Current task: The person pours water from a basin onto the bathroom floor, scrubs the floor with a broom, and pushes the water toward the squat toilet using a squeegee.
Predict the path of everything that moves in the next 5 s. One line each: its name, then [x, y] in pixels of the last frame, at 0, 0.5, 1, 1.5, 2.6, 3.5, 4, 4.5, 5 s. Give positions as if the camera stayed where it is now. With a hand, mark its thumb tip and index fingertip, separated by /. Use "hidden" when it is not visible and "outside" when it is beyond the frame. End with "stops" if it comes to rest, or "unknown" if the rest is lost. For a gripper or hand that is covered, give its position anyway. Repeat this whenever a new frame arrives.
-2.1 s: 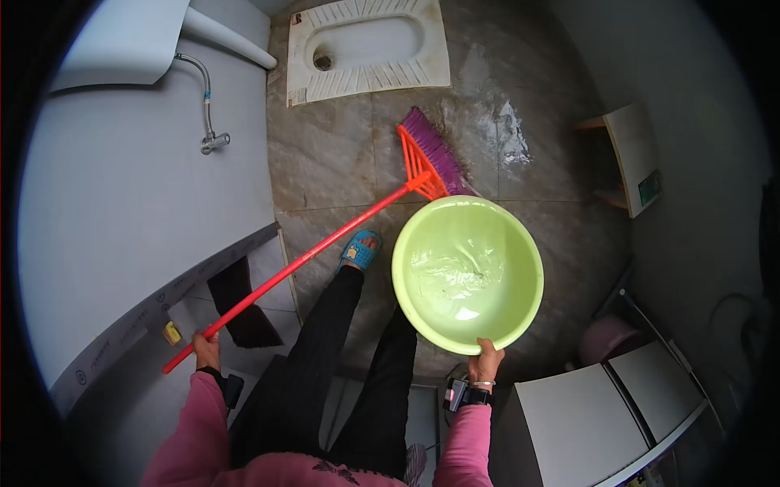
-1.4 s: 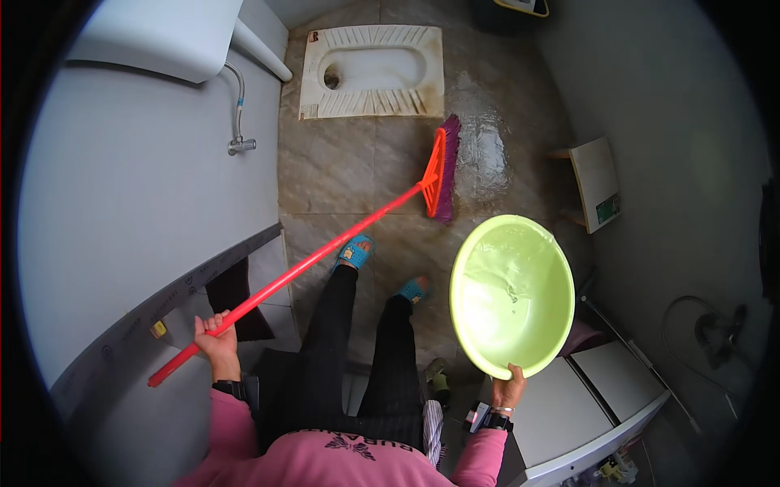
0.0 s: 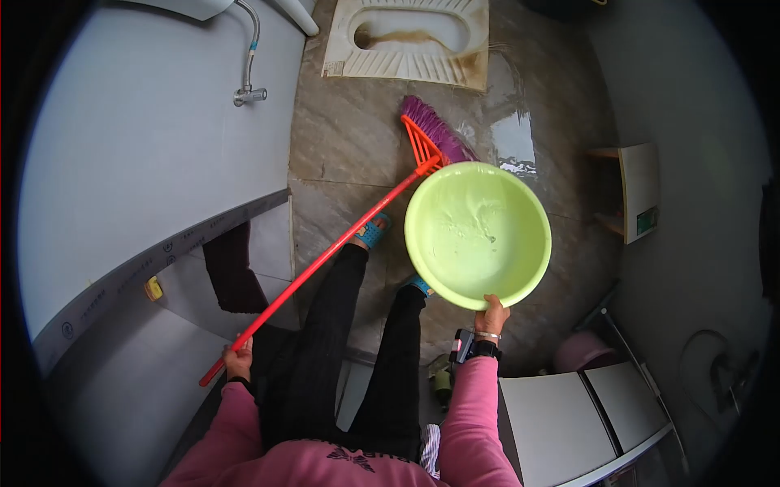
red broom with purple bristles: [334, 247] [333, 247] [329, 252] [334, 251] [323, 228] [309, 213] [123, 404] hidden [490, 407]
light green plastic basin: [478, 236] [495, 284] [480, 208] [493, 245] [530, 329] [514, 354] [518, 348] [633, 472] outside
left hand: [225, 342]/[234, 336] [224, 336]/[233, 331] [224, 336]/[231, 331] [227, 336]/[234, 332] [186, 313]/[198, 312] [151, 291]/[163, 295] unknown
right hand: [488, 292]/[496, 283] [501, 343]/[508, 332] [495, 266]/[502, 257] [505, 300]/[512, 292] [530, 371]/[533, 369] [554, 365]/[559, 368] [524, 433]/[526, 420] outside outside

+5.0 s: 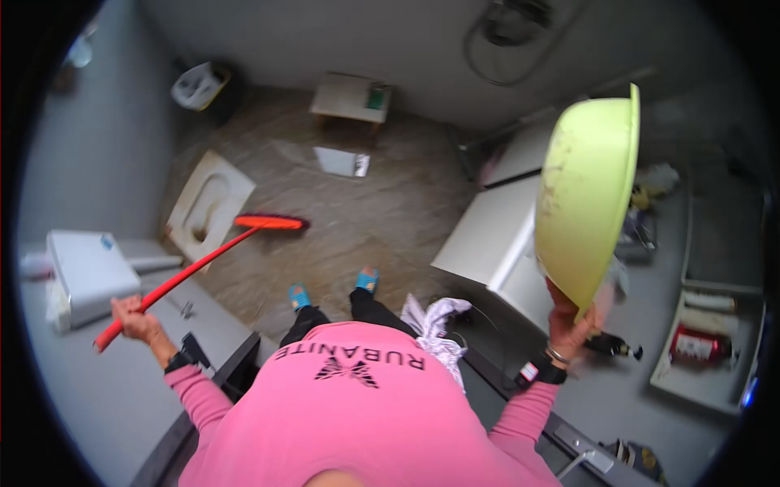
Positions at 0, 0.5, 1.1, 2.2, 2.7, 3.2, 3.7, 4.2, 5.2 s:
red broom with purple bristles: [193, 268] [230, 238] [218, 223] [258, 204] [258, 210] [259, 215] [277, 202] [271, 194] [170, 244]
light green plastic basin: [586, 195] [587, 227] [581, 208] stops
left hand: [112, 297]/[124, 307] [132, 209]/[139, 224] [134, 186]/[138, 207] [166, 164]/[171, 188] [162, 183]/[169, 203] [163, 178]/[167, 199] [192, 140]/[196, 158] [197, 130]/[200, 145] [36, 279]/[56, 296]
right hand: [586, 295]/[576, 274] [593, 283]/[578, 272] [592, 255]/[567, 245] [645, 229]/[655, 221] [648, 220]/[652, 215] [658, 222]/[664, 220] [660, 235]/[668, 233] [600, 261]/[596, 263] [554, 261]/[549, 258]

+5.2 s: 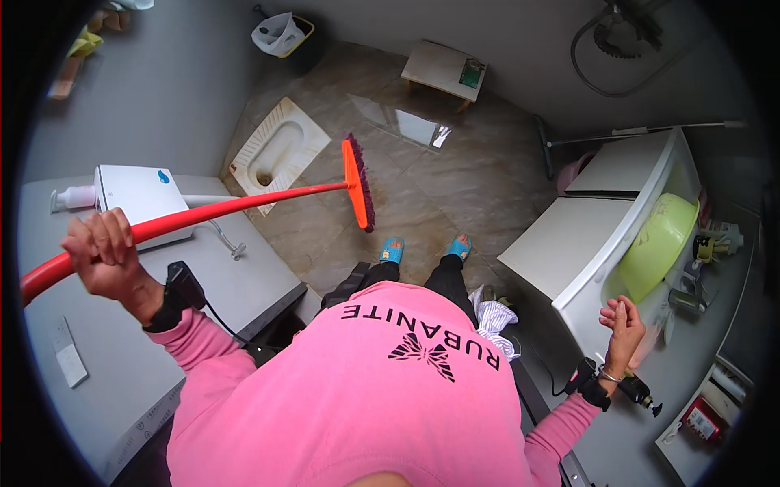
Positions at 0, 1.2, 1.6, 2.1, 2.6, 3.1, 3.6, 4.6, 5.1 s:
red broom with purple bristles: [238, 205] [260, 153] [263, 153] [233, 148] [261, 134] [300, 140] [301, 154] [353, 155] [368, 155]
left hand: [67, 237]/[92, 253] [219, 111]/[228, 133] [244, 109]/[248, 133] [144, 108]/[154, 129] [226, 81]/[227, 106] [287, 82]/[284, 113] [226, 90]/[227, 108] [289, 103]/[289, 125] [224, 57]/[235, 82]
right hand: [623, 299]/[618, 294] [638, 330]/[635, 320] unknown

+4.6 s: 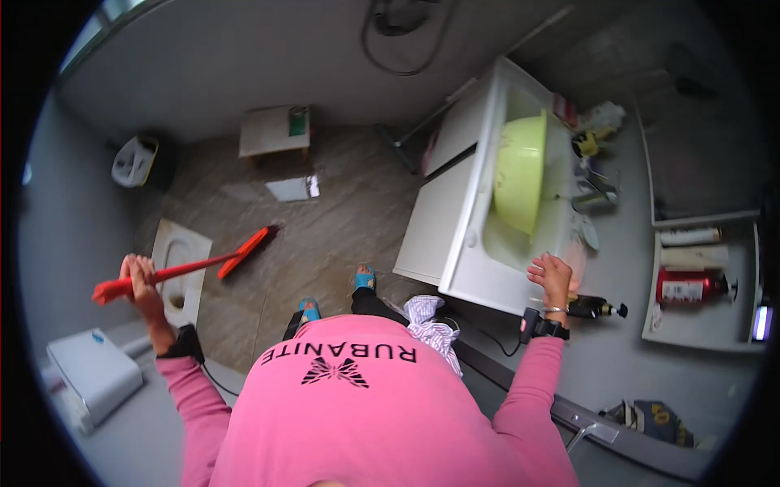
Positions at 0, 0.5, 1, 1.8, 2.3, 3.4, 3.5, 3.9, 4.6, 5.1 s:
red broom with purple bristles: [189, 268] [198, 263] [224, 252] [226, 254] [224, 256] [220, 252] [229, 244] [192, 291] [222, 351] [214, 332]
light green plastic basin: [522, 173] [522, 173] [518, 173] [547, 181] [536, 182] stops
chrome sink faucet lever: [608, 186] [608, 186] [608, 186] [608, 186] [608, 186] [608, 186] [608, 186] [595, 177] stops
left hand: [132, 253]/[139, 269] [80, 246]/[92, 260] [104, 234]/[118, 246] [107, 231]/[121, 247] [108, 234]/[121, 252] [70, 253]/[87, 280] [135, 235]/[140, 242] [95, 336]/[108, 340] [186, 452]/[189, 445] [158, 425]/[165, 423]
right hand: [546, 252]/[540, 254] [589, 205]/[584, 206] [529, 227]/[504, 238] [555, 236]/[554, 230] [551, 234]/[548, 230] [605, 210]/[612, 205] [602, 204]/[607, 201] [598, 180]/[611, 170] [611, 175]/[612, 166] [595, 161]/[606, 163]

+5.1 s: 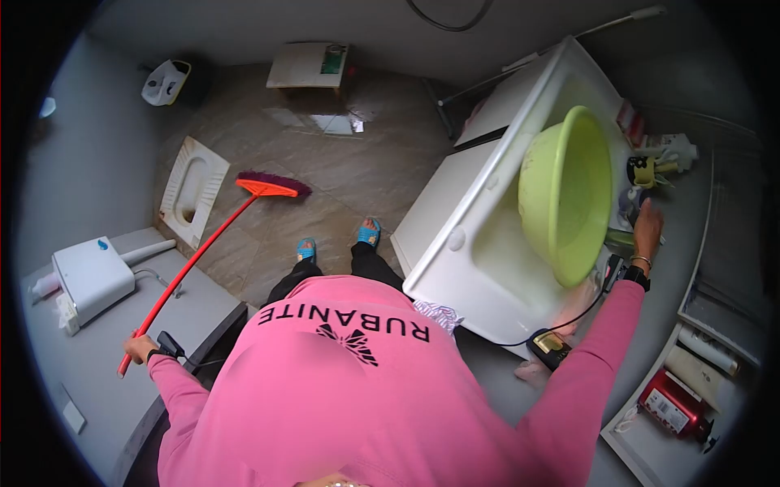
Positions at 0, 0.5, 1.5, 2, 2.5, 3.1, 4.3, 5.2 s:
red broom with purple bristles: [193, 261] [195, 260] [205, 301] [250, 319] [265, 318] [270, 312] [178, 312] [276, 304]
light green plastic basin: [567, 196] [567, 196] [472, 172] [300, 170] [274, 205] [324, 190] [326, 166] [286, 180]
left hand: [125, 337]/[132, 336] [143, 330]/[144, 332] [172, 386]/[178, 378] [242, 413]/[245, 411] [257, 417]/[263, 416] [261, 417]/[265, 414] [151, 394]/[160, 390] [287, 418]/[286, 412]
right hand: [646, 199]/[658, 207] [577, 272]/[538, 260] [478, 298]/[492, 263] [307, 216]/[313, 194] [281, 213]/[284, 206] [323, 199]/[330, 190] [329, 190]/[333, 179] [289, 191]/[290, 182]

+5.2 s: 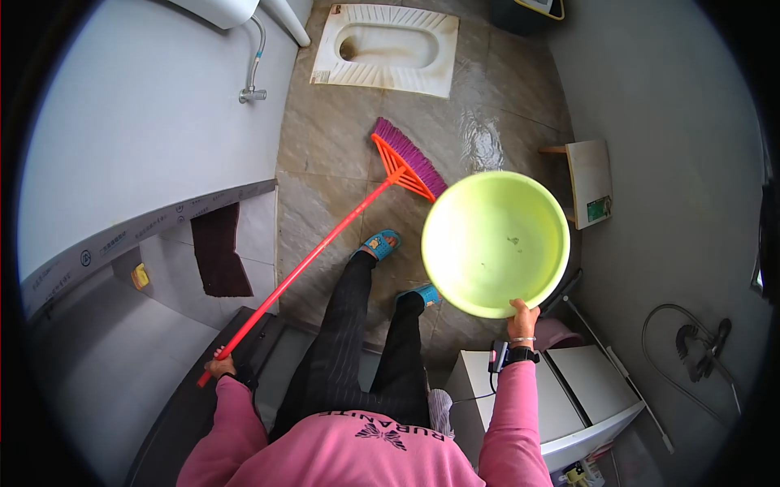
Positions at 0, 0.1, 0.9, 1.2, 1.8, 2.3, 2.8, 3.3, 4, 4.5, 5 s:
red broom with purple bristles: [314, 252] [316, 256] [324, 258] [322, 257] [281, 221] hidden [618, 310] [660, 284] hidden hidden [734, 324]
light green plastic basin: [496, 243] [477, 221] [480, 246] [467, 222] [505, 279] [586, 389] [587, 422] [594, 449] [590, 456] stops
left hand: [205, 356]/[212, 352] [212, 354]/[218, 350] [224, 355]/[226, 354] [221, 355]/[224, 352] [110, 281]/[129, 296] unknown
right hand: [514, 298]/[519, 287] [501, 278]/[505, 266] [494, 283]/[500, 279] [487, 255]/[493, 254] [518, 337]/[519, 326] [556, 460]/[568, 442] [549, 481]/[559, 466] outside outside stops

